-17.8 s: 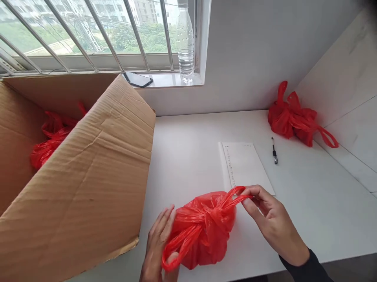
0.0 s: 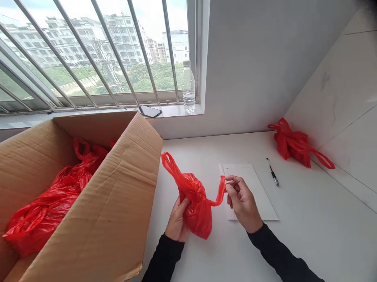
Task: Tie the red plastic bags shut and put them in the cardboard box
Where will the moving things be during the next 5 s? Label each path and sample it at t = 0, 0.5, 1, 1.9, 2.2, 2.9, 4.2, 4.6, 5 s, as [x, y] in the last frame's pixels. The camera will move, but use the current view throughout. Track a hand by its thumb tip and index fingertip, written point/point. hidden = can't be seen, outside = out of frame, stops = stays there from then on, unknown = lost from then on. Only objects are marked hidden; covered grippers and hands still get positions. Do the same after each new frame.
small red plastic bag: [196, 205] [202, 205] [202, 206] [209, 212] [206, 214] [204, 216] [199, 205] [201, 196] [196, 193]
left hand: [191, 194]/[192, 188] [196, 195]/[198, 188] [197, 194]/[199, 188] [204, 201]/[205, 195] [203, 199]/[201, 196] [202, 200]/[201, 193] [192, 194]/[194, 193] [204, 205]/[197, 188] [199, 202]/[193, 187]
right hand: [227, 187]/[224, 184] [211, 189]/[207, 190] [210, 193]/[209, 194] [217, 189]/[215, 196] [214, 193]/[211, 192] [210, 201]/[208, 196] [210, 197]/[208, 193] [219, 188]/[214, 181] [210, 198]/[207, 185]

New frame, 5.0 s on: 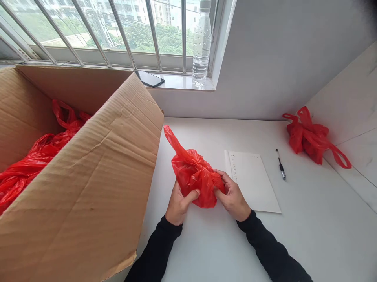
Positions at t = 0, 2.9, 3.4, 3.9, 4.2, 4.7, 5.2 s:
small red plastic bag: [197, 179] hidden outside [242, 246] [215, 197] [206, 197] [204, 196]

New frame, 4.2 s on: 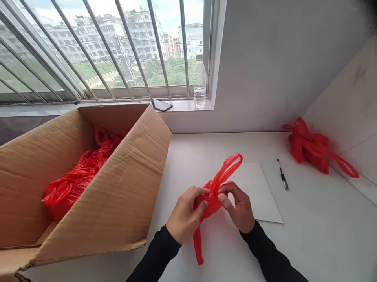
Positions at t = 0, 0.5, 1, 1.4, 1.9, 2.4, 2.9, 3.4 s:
small red plastic bag: [211, 200] [204, 200] [202, 199] [206, 197] [206, 198] [212, 200] [219, 229] [216, 238]
left hand: [207, 202]/[211, 196] [191, 197]/[193, 190] [190, 196]/[191, 198] [191, 192]/[192, 193] [193, 195]/[191, 192] [193, 212]/[189, 214] [195, 241]/[190, 227] [188, 228]/[185, 216]
right hand: [221, 194]/[221, 195] [221, 187]/[220, 188] [224, 183]/[223, 185] [227, 181]/[227, 183] [230, 179]/[230, 186] [237, 181]/[237, 184] [261, 226]/[267, 230] [250, 254]/[248, 235]

